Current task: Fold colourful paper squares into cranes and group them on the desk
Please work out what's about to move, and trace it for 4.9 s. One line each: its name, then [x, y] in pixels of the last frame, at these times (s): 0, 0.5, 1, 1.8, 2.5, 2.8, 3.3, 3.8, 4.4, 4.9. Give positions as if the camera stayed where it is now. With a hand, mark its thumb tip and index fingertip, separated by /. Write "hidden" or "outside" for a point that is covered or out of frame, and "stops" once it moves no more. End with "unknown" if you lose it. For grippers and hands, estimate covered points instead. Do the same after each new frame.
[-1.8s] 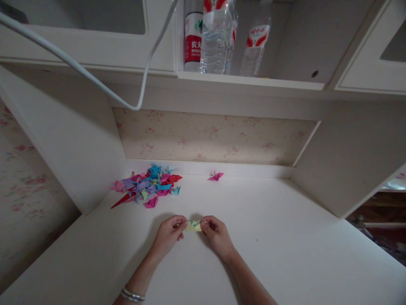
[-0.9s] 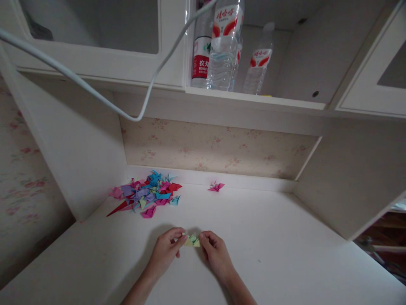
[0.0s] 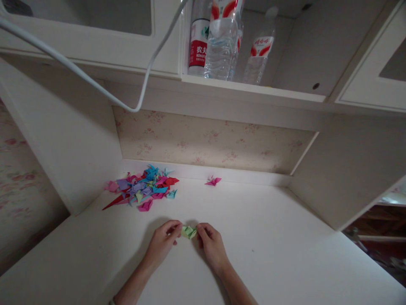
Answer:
light green paper crane: [188, 231] [192, 228] [210, 202] [216, 196] stops
light blue paper crane: [172, 194] [172, 194] [172, 194] [172, 194] [172, 194] [172, 194] [172, 194] [173, 194] [182, 219] [191, 233]
left hand: [182, 225]/[183, 226] [183, 225]/[185, 225] [183, 224]/[185, 229] [186, 226]/[187, 233] [186, 226]/[187, 234] [184, 225]/[186, 232] [184, 225]/[186, 233] [181, 223]/[184, 228] [176, 218]/[176, 216] [185, 231]/[186, 233]
right hand: [199, 224]/[195, 232] [203, 221]/[199, 229] [218, 200]/[215, 203] [221, 192]/[221, 195] [220, 193]/[220, 196] [221, 193]/[220, 196] [216, 191]/[214, 193] [174, 192]/[175, 188] [190, 217]/[187, 215] [202, 230]/[201, 224]

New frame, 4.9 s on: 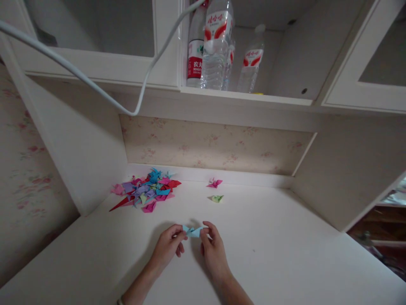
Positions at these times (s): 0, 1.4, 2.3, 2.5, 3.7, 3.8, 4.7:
light blue paper crane: [193, 231] [197, 228] [216, 212] [223, 207] [219, 206] stops
left hand: [187, 229]/[188, 232] [189, 228]/[187, 229] [209, 210]/[209, 210] [218, 205]/[218, 205] [193, 225]/[195, 224] [187, 232]/[190, 229] unknown
right hand: [203, 228]/[202, 223] [208, 223]/[209, 219] [195, 247]/[187, 247] [195, 246]/[187, 246] [196, 241]/[189, 244] [195, 241]/[189, 245] [157, 210]/[149, 202]

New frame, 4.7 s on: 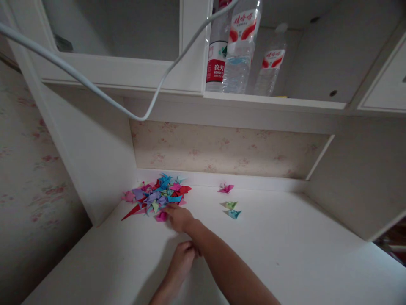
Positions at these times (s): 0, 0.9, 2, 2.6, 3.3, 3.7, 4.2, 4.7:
magenta paper crane: [162, 217] [212, 235] [212, 243] [212, 243] [212, 244] [214, 247] [224, 239] [237, 225]
right hand: [171, 220]/[163, 212] [220, 240]/[217, 236] [221, 245]/[216, 249] [222, 243]/[217, 248] [223, 241]/[217, 244] [224, 240]/[218, 248] [233, 234]/[229, 241] [245, 220]/[241, 223]

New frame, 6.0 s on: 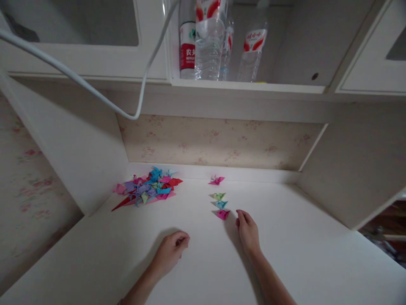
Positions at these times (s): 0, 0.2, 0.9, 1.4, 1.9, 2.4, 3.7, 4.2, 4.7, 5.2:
lavender paper crane: [137, 197] [137, 197] [137, 197] [136, 197] [154, 211] [188, 231] [186, 235] [186, 236] [185, 232] [214, 202]
left hand: [189, 238]/[190, 241] [186, 235]/[188, 238] [138, 190]/[137, 196] [135, 195]/[135, 194] [154, 217]/[154, 211] [181, 226]/[187, 226] [183, 227]/[181, 221] [182, 227]/[179, 218] [181, 227]/[179, 218] [204, 197]/[204, 197]

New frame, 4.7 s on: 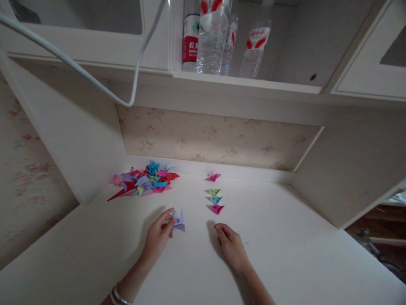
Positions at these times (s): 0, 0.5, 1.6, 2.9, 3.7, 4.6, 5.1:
lavender paper crane: [179, 222] [204, 197] [219, 187] [217, 187] [218, 186] [214, 185] [214, 185]
left hand: [175, 218]/[174, 210] [199, 192]/[199, 192] [217, 181]/[215, 179] [219, 182]/[216, 181] [219, 181]/[215, 181] [181, 219]/[172, 226] [178, 221]/[171, 227]

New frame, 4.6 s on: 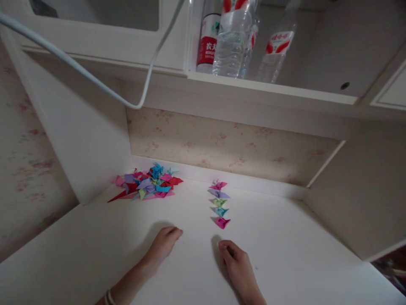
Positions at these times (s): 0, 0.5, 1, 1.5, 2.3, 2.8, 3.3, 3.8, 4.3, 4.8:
bright blue paper crane: [163, 189] [163, 189] [163, 189] [162, 189] [180, 192] [190, 234] [191, 229] stops
left hand: [182, 232]/[172, 239] [179, 234]/[170, 240] [180, 237]/[173, 243] [180, 239]/[174, 246] [184, 233]/[178, 246] [183, 227]/[184, 230] [185, 229]/[184, 232] stops
right hand: [221, 242]/[217, 248] [215, 247]/[215, 250] [207, 237]/[207, 240] [166, 190]/[167, 184] [184, 199]/[183, 198] [199, 233]/[197, 225] [200, 229]/[199, 225] [200, 229]/[197, 237] stops

